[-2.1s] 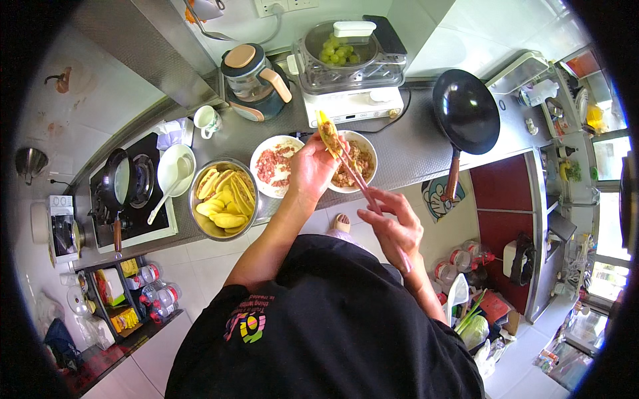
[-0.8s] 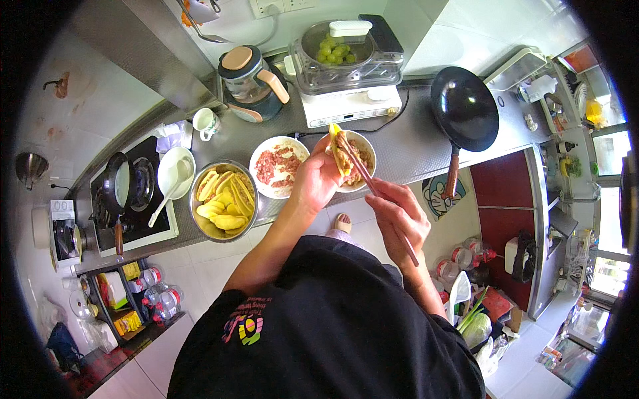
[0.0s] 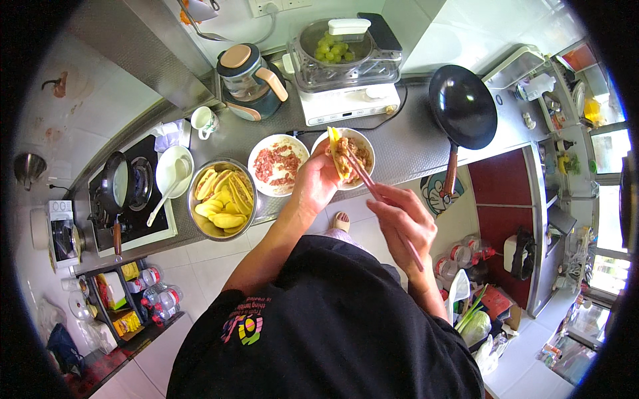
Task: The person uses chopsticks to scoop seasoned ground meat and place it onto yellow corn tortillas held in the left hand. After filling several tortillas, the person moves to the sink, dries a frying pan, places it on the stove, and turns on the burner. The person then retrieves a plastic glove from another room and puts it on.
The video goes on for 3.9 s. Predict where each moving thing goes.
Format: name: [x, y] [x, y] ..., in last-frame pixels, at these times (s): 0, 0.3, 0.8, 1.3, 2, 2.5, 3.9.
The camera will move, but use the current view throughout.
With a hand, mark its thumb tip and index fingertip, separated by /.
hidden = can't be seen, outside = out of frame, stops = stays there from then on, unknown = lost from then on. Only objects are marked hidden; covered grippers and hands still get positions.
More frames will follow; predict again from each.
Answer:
pair of reddish-brown chopsticks: [382, 203] [380, 199] [395, 188] [423, 180] [387, 165] [401, 168] [390, 186]
yellow folded slice with meat filling: [339, 154] [343, 154] [346, 159] [348, 181] [327, 167] [336, 172] [339, 160]
left hand: [328, 154]/[337, 135] [330, 154]/[338, 137] [333, 155]/[343, 142] [341, 174]/[365, 170] [313, 164]/[329, 151] [323, 175]/[336, 153] [329, 160]/[345, 153]
right hand: [376, 210]/[374, 200] [373, 210]/[370, 197] [411, 195]/[401, 185] [437, 177]/[427, 169] [399, 159]/[392, 152] [428, 170]/[419, 158] [418, 192]/[410, 179]

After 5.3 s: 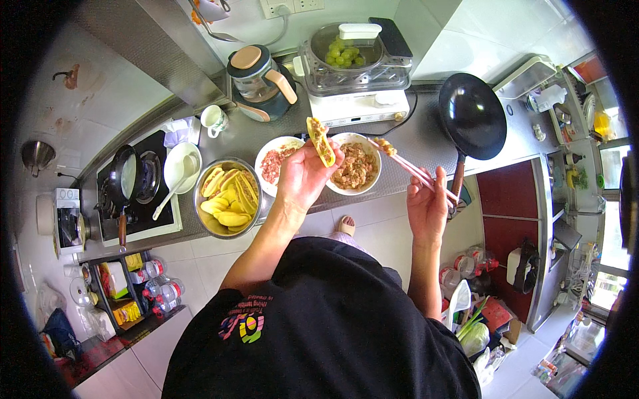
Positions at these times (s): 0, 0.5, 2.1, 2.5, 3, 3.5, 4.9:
pair of reddish-brown chopsticks: [417, 174] [396, 182] [365, 184] [367, 187] [364, 186] [356, 196] [400, 193]
yellow folded slice with meat filling: [321, 142] [315, 151] [241, 195] stops
long flat yellow slice: hidden hidden [230, 185] [242, 178] [249, 188] stops
left hand: [313, 148]/[327, 130] [306, 155]/[317, 143] [239, 188]/[235, 185] [253, 182]/[244, 180] [234, 200]/[232, 192] [225, 226]/[227, 226] [205, 204]/[216, 193]
right hand: [441, 183]/[434, 169] [421, 186]/[412, 174] [389, 179]/[380, 170] [391, 181]/[381, 173] [387, 180]/[378, 173] [377, 189]/[368, 181] [403, 189]/[401, 179]

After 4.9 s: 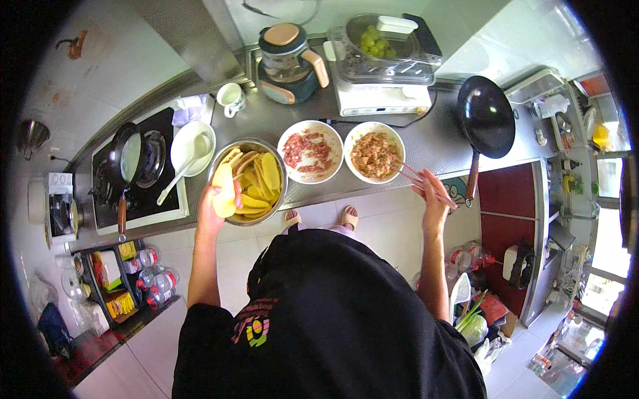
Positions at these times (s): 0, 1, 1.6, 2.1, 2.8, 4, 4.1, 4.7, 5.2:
pair of reddish-brown chopsticks: [424, 185] [416, 176] [438, 174] [425, 186] [424, 173] [430, 171] [426, 170] [425, 190] [434, 193]
yellow slit pocket slice: [224, 190] [335, 182] [367, 156] [383, 148] [347, 143] [360, 153] [367, 154] [373, 155] [376, 157]
left hand: [223, 187]/[235, 176] [328, 187]/[337, 174] [367, 171]/[366, 144] [364, 145]/[377, 134] [332, 143]/[342, 129] [344, 151]/[354, 141] [353, 152]/[362, 140] [355, 148]/[368, 137] [355, 150]/[373, 141]
right hand: [428, 180]/[425, 171] [425, 172]/[418, 166] [450, 171]/[442, 161] [419, 189]/[419, 177] [426, 171]/[421, 162] [448, 173]/[439, 163] [446, 173]/[437, 162] [418, 201]/[420, 192] [426, 201]/[430, 190]

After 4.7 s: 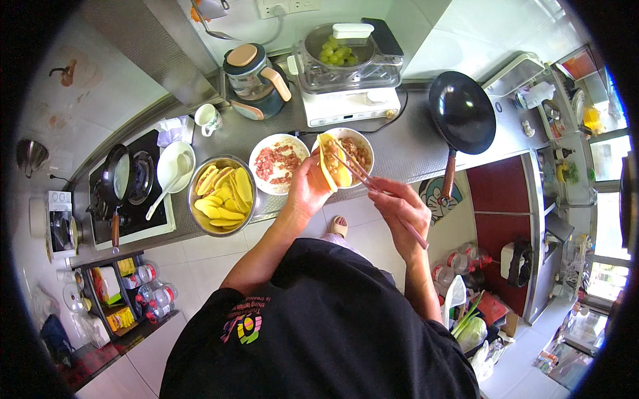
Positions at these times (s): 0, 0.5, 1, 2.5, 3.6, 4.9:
pair of reddish-brown chopsticks: [377, 192] [386, 193] [373, 208] [387, 170] [383, 198] [381, 195]
yellow slit pocket slice: [334, 162] [337, 164] [331, 157] [314, 168] [331, 154] [320, 165]
left hand: [315, 157]/[329, 145] [315, 158]/[333, 149] [311, 152]/[329, 141] [300, 168]/[310, 154] [317, 155]/[327, 139] [306, 147]/[327, 152]
right hand: [372, 203]/[370, 194] [379, 202]/[379, 191] [371, 215]/[370, 207] [396, 166]/[391, 161] [382, 200]/[383, 190] [377, 203]/[381, 196]

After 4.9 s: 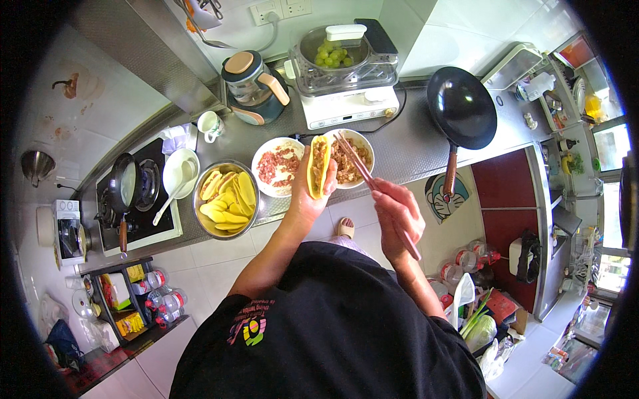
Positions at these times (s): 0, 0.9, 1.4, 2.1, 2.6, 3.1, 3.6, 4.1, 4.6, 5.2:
pair of reddish-brown chopsticks: [377, 193] [357, 201] [346, 217] [391, 169] [391, 165] [389, 182] [387, 190] [384, 179] [338, 184] [334, 188]
yellow slit pocket slice: [318, 167] [325, 168] [315, 166] [296, 172] [304, 173] [327, 161] [327, 160] [292, 172] [249, 197] hidden
left hand: [304, 149]/[325, 153] [312, 151]/[328, 159] [301, 151]/[318, 153] [285, 163]/[301, 160] [291, 160]/[308, 161] [312, 146]/[328, 147] [312, 146]/[328, 148] [275, 164]/[286, 160] [243, 183]/[246, 181] [251, 191]/[240, 179]
right hand: [374, 201]/[377, 193] [351, 209]/[350, 197] [345, 220]/[343, 213] [397, 165]/[394, 159] [403, 162]/[397, 157] [408, 179]/[398, 170] [398, 189]/[389, 180] [400, 176]/[390, 169] [360, 174]/[350, 173] [352, 179]/[341, 181]

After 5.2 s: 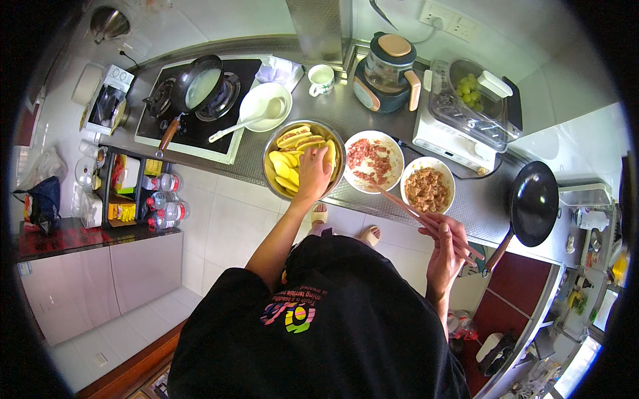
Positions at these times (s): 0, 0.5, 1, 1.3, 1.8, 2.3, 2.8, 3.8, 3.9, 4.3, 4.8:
pair of reddish-brown chopsticks: [429, 221] [413, 218] [394, 217] [384, 218] [387, 228] [388, 226] [388, 227] [387, 229] [387, 229] [386, 231] [388, 236]
left hand: [329, 164]/[325, 148] [333, 166]/[328, 148] [280, 167]/[284, 162] [284, 191]/[287, 187] [303, 163]/[313, 151] [301, 186]/[302, 177] [302, 180]/[297, 165] [303, 175]/[309, 168] [301, 175]/[307, 169] [303, 178]/[307, 167] [283, 189]/[298, 177]
right hand: [449, 224]/[438, 218] [437, 219]/[426, 213] [415, 219]/[408, 212] [405, 223]/[399, 215] [405, 236]/[401, 227] [406, 232]/[401, 223] [405, 232]/[400, 224] [405, 233]/[400, 226] [405, 234]/[400, 226] [403, 235]/[398, 227] [405, 239]/[401, 232]

